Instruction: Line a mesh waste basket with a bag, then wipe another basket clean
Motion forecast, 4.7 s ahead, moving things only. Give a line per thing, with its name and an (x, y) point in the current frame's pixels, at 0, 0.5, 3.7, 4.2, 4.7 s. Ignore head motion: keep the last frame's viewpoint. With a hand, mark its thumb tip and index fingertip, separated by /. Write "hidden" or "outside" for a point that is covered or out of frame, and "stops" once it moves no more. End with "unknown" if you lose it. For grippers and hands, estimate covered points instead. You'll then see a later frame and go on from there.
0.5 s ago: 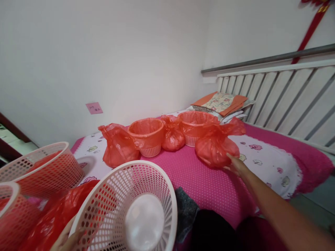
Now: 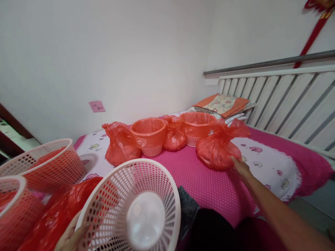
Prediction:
grey cleaning cloth: (188, 210) (188, 210) outside outside (207, 243)

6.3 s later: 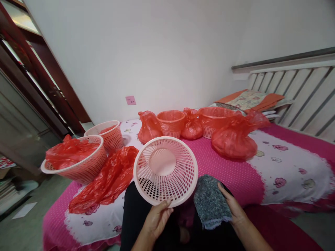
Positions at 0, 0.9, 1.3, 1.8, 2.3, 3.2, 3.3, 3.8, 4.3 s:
pale pink mesh waste basket: (165, 172) (168, 175) (174, 177) (179, 181) (179, 182) (173, 171) (172, 172) (169, 172) (173, 174)
grey cleaning cloth: hidden (190, 188) (169, 164) (168, 174) (165, 176) (160, 181) stops
left hand: (171, 201)/(170, 196) (173, 206)/(177, 200) (174, 205)/(176, 199) (176, 213)/(178, 209) (177, 212)/(179, 209) (175, 201)/(175, 193) (175, 202)/(175, 195) (174, 204)/(173, 197) (174, 205)/(176, 200)

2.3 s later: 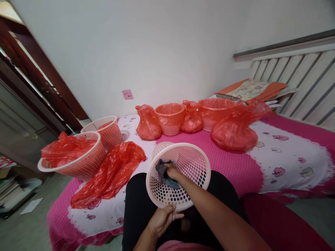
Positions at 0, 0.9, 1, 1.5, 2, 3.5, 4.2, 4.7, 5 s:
pale pink mesh waste basket: (178, 176) (172, 165) (171, 165) (168, 166) (172, 168) (173, 167) (178, 167) stops
grey cleaning cloth: (165, 170) (159, 175) (159, 174) (158, 176) (160, 175) (165, 178) (166, 177) (163, 180) (163, 179)
left hand: (177, 205)/(178, 201) (174, 194)/(174, 186) (174, 195)/(174, 188) (174, 197)/(172, 190) (174, 197)/(176, 193) (175, 198)/(175, 193) (173, 195)/(173, 190) (176, 203)/(177, 193) (176, 201)/(175, 190)

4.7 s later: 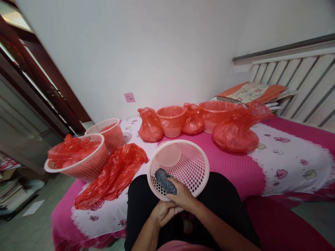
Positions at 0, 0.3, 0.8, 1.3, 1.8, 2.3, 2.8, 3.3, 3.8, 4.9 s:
grey cleaning cloth: (165, 181) (165, 181) (167, 183) (174, 154) (170, 166) (169, 172) (169, 180) (167, 183) (168, 186) (178, 161)
left hand: (179, 205)/(179, 194) (178, 202)/(177, 192) (178, 200)/(176, 190) (175, 199)/(173, 195) (176, 198)/(174, 192) (176, 200)/(178, 193) (177, 201)/(176, 191) (178, 200)/(174, 183) (178, 198)/(176, 190) (177, 195)/(176, 193)
right hand: (170, 195)/(165, 178) (171, 193)/(164, 178) (171, 186)/(167, 179) (180, 162)/(175, 149) (173, 170)/(169, 167) unknown

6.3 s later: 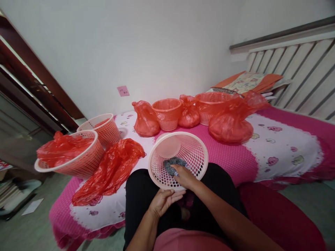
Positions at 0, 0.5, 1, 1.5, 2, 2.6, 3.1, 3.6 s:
pale pink mesh waste basket: (178, 161) (175, 159) (172, 159) (171, 158) (172, 159) (173, 161) (169, 160) (175, 161)
grey cleaning cloth: (173, 166) (172, 172) (167, 175) (165, 178) (164, 176) (163, 177) (161, 177) (176, 162)
left hand: (175, 191)/(177, 185) (173, 189)/(175, 184) (176, 192)/(174, 181) (173, 188)/(170, 177) (173, 186)/(172, 178) (175, 189)/(174, 180) (174, 189)/(172, 179) (175, 189)/(176, 183)
right hand: (176, 176)/(169, 165) (176, 186)/(166, 174) (170, 186)/(163, 174) (164, 195)/(158, 174) (166, 189)/(160, 175) (165, 189)/(161, 175) (165, 185)/(162, 176) (177, 163)/(176, 156)

